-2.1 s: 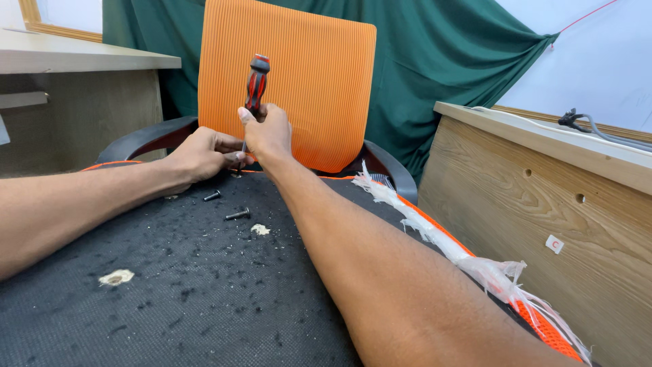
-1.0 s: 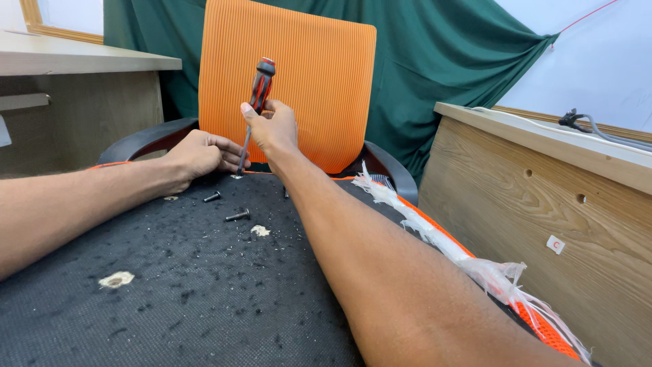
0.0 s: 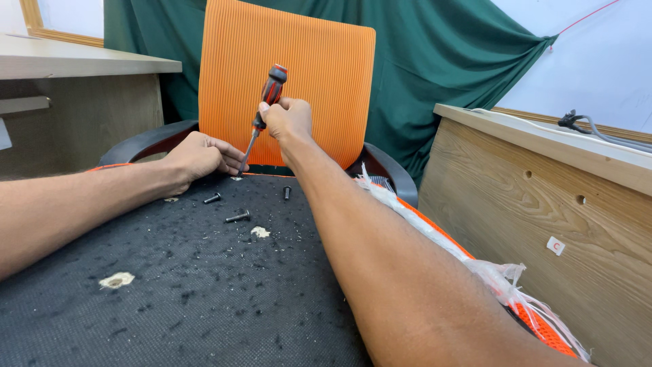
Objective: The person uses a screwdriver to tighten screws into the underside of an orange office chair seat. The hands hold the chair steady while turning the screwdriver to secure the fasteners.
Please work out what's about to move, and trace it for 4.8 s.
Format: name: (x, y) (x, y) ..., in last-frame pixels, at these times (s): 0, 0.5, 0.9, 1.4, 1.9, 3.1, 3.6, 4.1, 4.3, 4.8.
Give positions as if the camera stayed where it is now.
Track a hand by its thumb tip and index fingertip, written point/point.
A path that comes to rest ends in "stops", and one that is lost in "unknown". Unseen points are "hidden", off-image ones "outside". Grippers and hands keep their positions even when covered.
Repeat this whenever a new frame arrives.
red and black screwdriver: (262, 117) (261, 118) (263, 119) (263, 120) (263, 118) (273, 126) (268, 122) (265, 121) (270, 124) (264, 121)
left hand: (220, 165)/(244, 160) (229, 168)/(246, 162) (233, 175)/(233, 175) (221, 176)/(236, 177) (222, 177)/(237, 177) (221, 176)/(237, 178) (210, 170)/(216, 168) stops
right hand: (262, 102)/(261, 113) (264, 102)/(261, 109) (266, 99)/(267, 106) (264, 97)/(270, 105) (264, 99)/(270, 100) (277, 89)/(284, 101) (270, 74)/(284, 87) (256, 80)/(273, 88) (281, 87)/(286, 97) (260, 77)/(261, 84)

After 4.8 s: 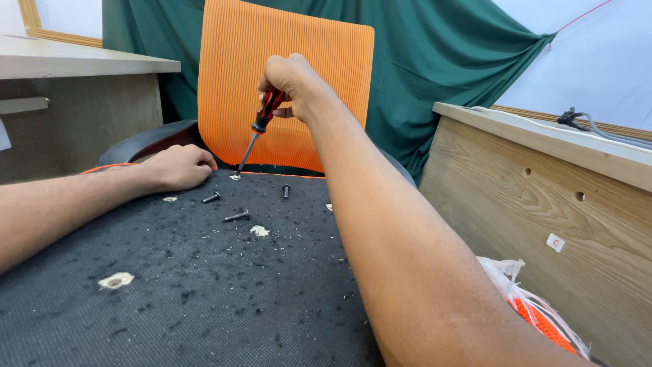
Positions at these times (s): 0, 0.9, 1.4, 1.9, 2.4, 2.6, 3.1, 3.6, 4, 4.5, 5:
red and black screwdriver: (262, 120) (276, 124) (268, 121) (269, 122) (265, 123) (274, 126) (278, 126) (264, 122) (267, 122) (262, 120) (268, 121)
right hand: (257, 76)/(259, 83) (277, 93)/(278, 100) (269, 82)/(271, 95) (260, 72)/(281, 95) (268, 81)/(288, 104) (294, 90)/(290, 113) (292, 95)/(291, 110) (264, 87)/(267, 94) (269, 87)/(271, 88) (261, 77)/(256, 78) (270, 86)/(270, 94)

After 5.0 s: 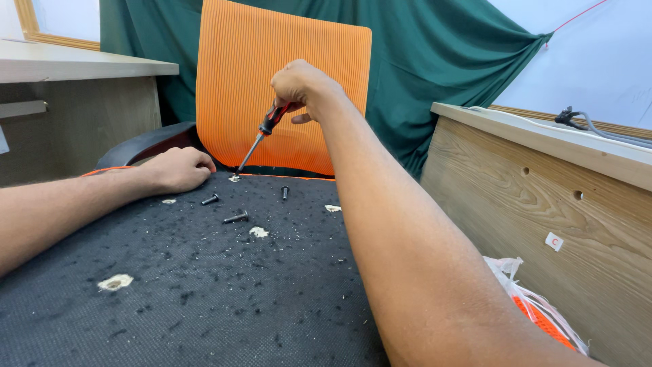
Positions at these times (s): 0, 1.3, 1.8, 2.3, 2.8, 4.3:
right hand: (271, 87)/(271, 95) (278, 90)/(295, 106) (277, 89)/(297, 102) (273, 89)/(272, 93) (268, 82)/(269, 83) (302, 101)/(302, 108)

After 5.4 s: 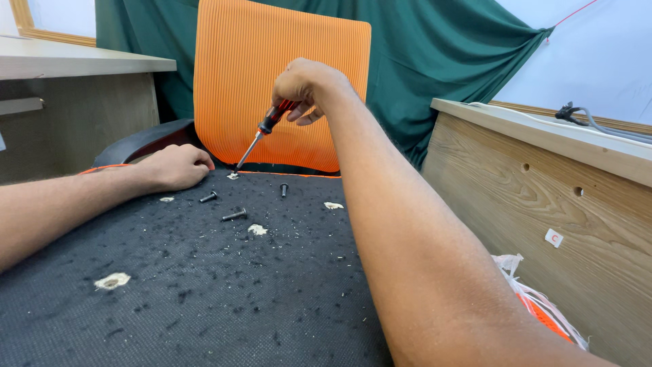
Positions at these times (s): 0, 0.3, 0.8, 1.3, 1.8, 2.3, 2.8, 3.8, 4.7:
black screw: (235, 170) (235, 170) (235, 171) (236, 170) (236, 170) (220, 171) (236, 172) stops
right hand: (276, 95)/(276, 106) (284, 90)/(291, 105) (273, 88)/(292, 104) (276, 94)/(279, 106) (280, 96)/(279, 94) (270, 98)/(271, 107) (282, 90)/(286, 94) (279, 90)/(283, 91) (266, 84)/(273, 93)

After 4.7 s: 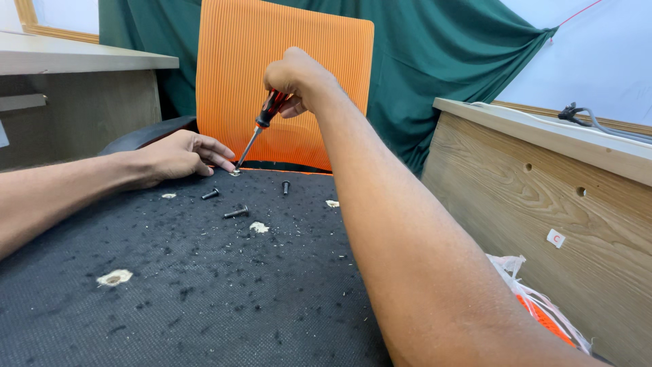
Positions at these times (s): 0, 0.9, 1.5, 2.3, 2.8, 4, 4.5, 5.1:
left hand: (208, 172)/(232, 159) (207, 171)/(232, 160) (206, 171)/(231, 160) (204, 167)/(214, 165) stops
right hand: (266, 80)/(274, 89) (263, 83)/(269, 91) (276, 85)/(297, 104) (264, 78)/(285, 92) (266, 70)/(288, 99) (252, 67)/(276, 83) (271, 79)/(284, 97) (292, 90)/(297, 97)

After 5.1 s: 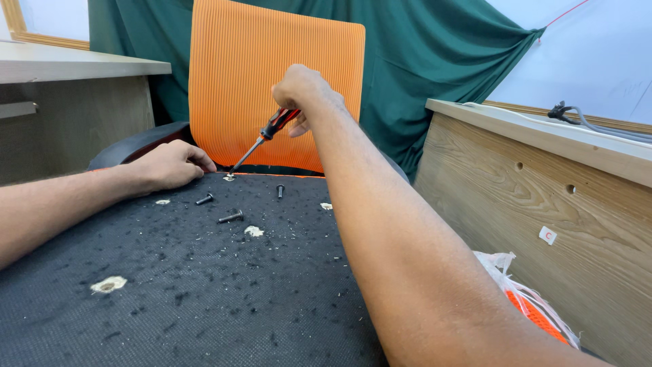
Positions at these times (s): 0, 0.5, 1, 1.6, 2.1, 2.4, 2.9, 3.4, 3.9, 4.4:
red and black screwdriver: (271, 127) (265, 123) (265, 123) (261, 121) (264, 123) (266, 123) (261, 120) (260, 120) (261, 117) (265, 117)
right hand: (288, 92)/(293, 99) (264, 87)/(281, 101) (260, 74)/(272, 93) (255, 78)/(268, 92) (261, 80)/(285, 101) (271, 96)/(272, 105) (259, 87)/(269, 93) (264, 90)/(270, 100) (258, 80)/(263, 89) (265, 84)/(271, 95)

